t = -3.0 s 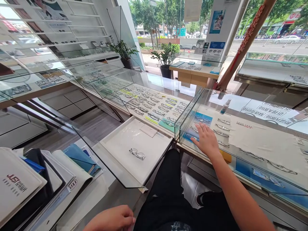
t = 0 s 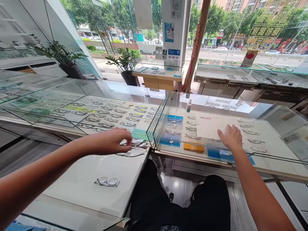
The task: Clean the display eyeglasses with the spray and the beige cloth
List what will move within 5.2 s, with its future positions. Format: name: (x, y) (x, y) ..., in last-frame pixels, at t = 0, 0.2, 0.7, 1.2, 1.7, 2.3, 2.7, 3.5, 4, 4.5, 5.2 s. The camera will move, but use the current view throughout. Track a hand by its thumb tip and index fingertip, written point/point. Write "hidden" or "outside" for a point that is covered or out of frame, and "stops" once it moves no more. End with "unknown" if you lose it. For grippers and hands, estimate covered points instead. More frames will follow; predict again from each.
dark thin-framed eyeglasses: (132, 149) (163, 128) (173, 123) (172, 126) stops
thin metal-framed eyeglasses: hidden hidden hidden hidden hidden hidden (151, 116) (147, 122) (132, 156) (163, 118) (177, 110)
left hand: (130, 148)/(125, 150) (160, 129)/(156, 130) (173, 122)/(170, 122) (172, 126)/(168, 126) (165, 143)/(160, 146) (144, 127)/(146, 124) (150, 121)/(154, 122) (146, 125)/(147, 125) (124, 159)/(127, 158) (156, 121)/(156, 119) (175, 114)/(174, 113)

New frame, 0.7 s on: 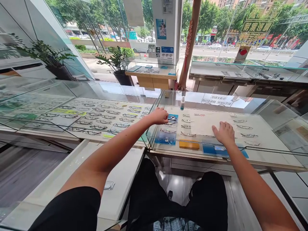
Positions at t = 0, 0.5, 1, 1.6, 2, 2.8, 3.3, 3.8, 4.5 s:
thin metal-framed eyeglasses: hidden hidden hidden hidden (145, 116) (141, 123) (126, 158) (155, 118) (171, 109)
left hand: (167, 121)/(164, 121) (166, 125)/(162, 126) (158, 143)/(154, 146) (139, 127)/(141, 124) (145, 122)/(148, 122) (140, 126)/(141, 126) (118, 162)/(120, 160) (148, 121)/(148, 119) (169, 113)/(168, 112)

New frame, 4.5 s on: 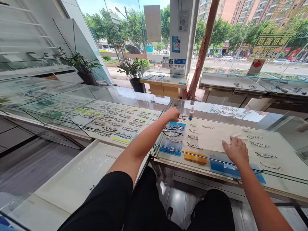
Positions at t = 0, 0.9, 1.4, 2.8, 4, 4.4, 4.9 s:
thin dark-rimmed eyeglasses: hidden hidden (156, 119) (153, 127) (170, 107) (179, 109) (179, 112)
left hand: (177, 121)/(177, 120) (138, 165)/(132, 167) (149, 126)/(148, 128) (153, 128)/(152, 129) (170, 109)/(169, 109) (179, 111)/(178, 110) (178, 113)/(178, 112)

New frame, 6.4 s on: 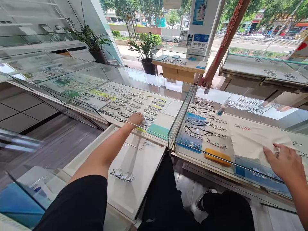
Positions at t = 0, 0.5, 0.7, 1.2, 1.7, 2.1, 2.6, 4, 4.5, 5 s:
black-framed eyeglasses: (140, 124) (146, 117) (146, 117) (144, 119) (133, 133) (126, 138) (165, 113) stops
left hand: (141, 123)/(142, 123) (142, 118)/(143, 118) (143, 117)/(144, 118) (143, 122)/(141, 120) (133, 133)/(132, 132) (126, 140)/(126, 137) (169, 117)/(166, 112) (147, 119)/(146, 121) (151, 114)/(152, 113) (152, 112)/(151, 112)

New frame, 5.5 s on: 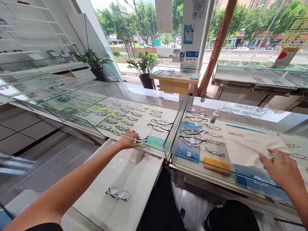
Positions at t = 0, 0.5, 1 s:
dark wire-framed eyeglasses: (140, 140) (140, 141) (170, 110)
left hand: (137, 145)/(136, 144) (132, 143)/(133, 142) (167, 113)/(165, 111)

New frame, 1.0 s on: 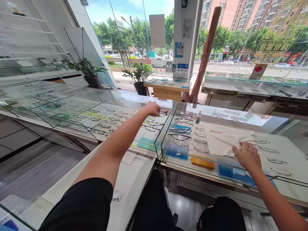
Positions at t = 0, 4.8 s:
left hand: (158, 115)/(157, 114) (138, 144)/(139, 145)

